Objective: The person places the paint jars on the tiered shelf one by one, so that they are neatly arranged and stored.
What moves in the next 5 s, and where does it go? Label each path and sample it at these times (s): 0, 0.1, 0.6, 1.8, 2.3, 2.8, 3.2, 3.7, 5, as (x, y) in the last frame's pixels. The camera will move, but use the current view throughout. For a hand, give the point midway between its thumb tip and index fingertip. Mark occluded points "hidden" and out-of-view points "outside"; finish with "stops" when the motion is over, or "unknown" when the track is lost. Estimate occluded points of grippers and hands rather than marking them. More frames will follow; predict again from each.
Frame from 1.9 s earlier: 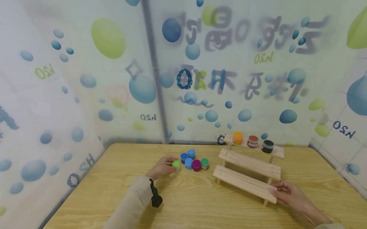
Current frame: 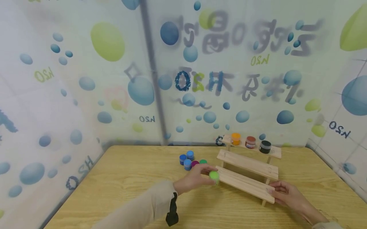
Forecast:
lime green paint jar: (214, 176) (219, 176) (243, 171) (261, 164) stops
left hand: (214, 176) (219, 176) (244, 171) (261, 163) (261, 164) (260, 162) (250, 158) (222, 162) (180, 154)

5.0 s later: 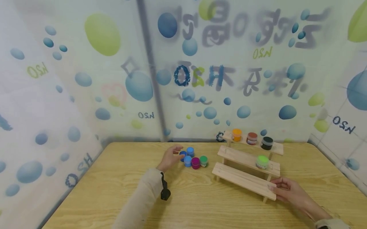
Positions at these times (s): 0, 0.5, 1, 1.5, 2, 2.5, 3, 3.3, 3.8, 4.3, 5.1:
dark blue paint jar: (183, 155) (182, 155) (181, 156) (179, 159) (178, 161) (178, 161) (180, 158) (185, 157) (207, 164) (230, 164) (247, 157)
left hand: (180, 151) (182, 152) (180, 153) (178, 157) (178, 158) (177, 159) (179, 157) (185, 157) (208, 164) (231, 164) (248, 156)

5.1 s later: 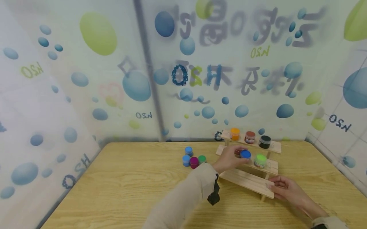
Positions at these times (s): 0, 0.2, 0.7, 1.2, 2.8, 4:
left hand: (246, 155) (246, 154) (245, 155) (246, 155) (207, 156) (186, 157)

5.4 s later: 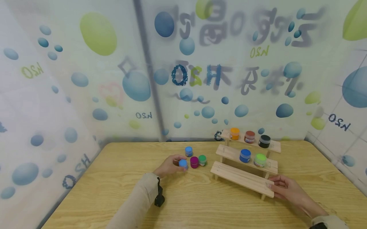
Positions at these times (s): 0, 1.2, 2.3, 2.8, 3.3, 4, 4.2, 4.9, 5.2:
light blue paint jar: (183, 165) (183, 162) (215, 162) (224, 152) (228, 151) stops
left hand: (183, 165) (183, 162) (216, 162) (224, 153) (228, 151) stops

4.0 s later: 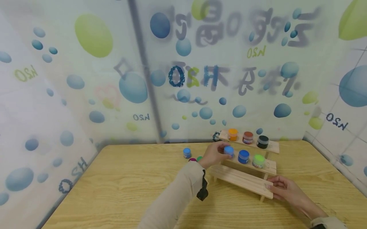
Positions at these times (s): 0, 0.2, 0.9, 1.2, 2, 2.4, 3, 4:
left hand: (228, 151) (228, 151) (228, 151) (226, 151) (196, 158) (188, 160) (190, 160) (191, 164)

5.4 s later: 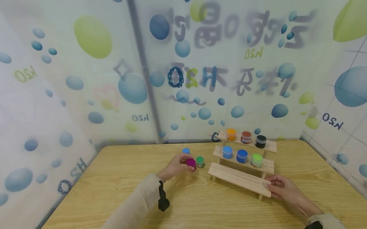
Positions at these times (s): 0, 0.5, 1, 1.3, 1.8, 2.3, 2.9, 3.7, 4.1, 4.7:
magenta paint jar: (191, 165) (204, 169) (227, 178) (239, 180) (252, 180) stops
left hand: (191, 163) (205, 169) (228, 177) (240, 181) (254, 181) stops

